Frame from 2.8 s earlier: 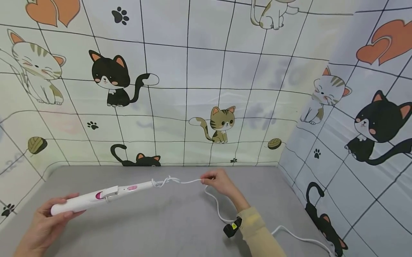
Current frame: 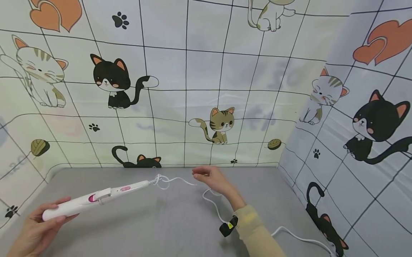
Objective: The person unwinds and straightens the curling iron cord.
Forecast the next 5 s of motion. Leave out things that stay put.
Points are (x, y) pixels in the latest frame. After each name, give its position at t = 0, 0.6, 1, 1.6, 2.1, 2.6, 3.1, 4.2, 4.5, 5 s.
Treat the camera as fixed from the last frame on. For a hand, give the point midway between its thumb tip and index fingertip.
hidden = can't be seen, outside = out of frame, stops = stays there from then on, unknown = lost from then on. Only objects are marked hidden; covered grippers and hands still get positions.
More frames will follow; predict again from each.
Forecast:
white and pink curling iron: (97, 199) (100, 198) (103, 193) (106, 192) (102, 188) (108, 197) (108, 208) (116, 219) (111, 214) (105, 210)
white power cord: (207, 191) (205, 198) (206, 199) (206, 205) (207, 208) (206, 205) (210, 197) (207, 200) (217, 192) (226, 190)
left hand: (63, 211) (66, 210) (69, 205) (73, 204) (69, 201) (75, 204) (76, 208) (85, 210) (81, 212) (74, 213)
right hand: (195, 174) (181, 182) (183, 189) (181, 198) (191, 204) (188, 199) (199, 188) (192, 193) (207, 176) (217, 173)

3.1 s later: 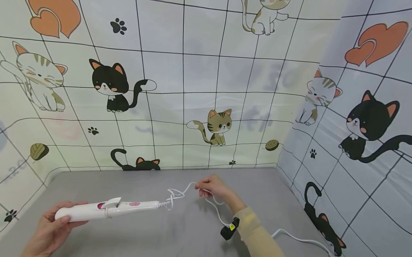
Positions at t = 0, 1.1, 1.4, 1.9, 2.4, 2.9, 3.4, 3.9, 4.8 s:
white and pink curling iron: (107, 210) (115, 221) (110, 216) (104, 212) (91, 208) (93, 200) (97, 200) (99, 201) (94, 199)
white power cord: (209, 198) (205, 201) (215, 193) (225, 191) (230, 190) (219, 192) (215, 194) (220, 192) (212, 197)
left hand: (75, 211) (84, 212) (80, 215) (73, 216) (58, 215) (60, 208) (64, 206) (66, 209) (59, 210)
right hand: (197, 189) (191, 194) (205, 177) (215, 174) (223, 171) (214, 170) (189, 176) (176, 184) (184, 187)

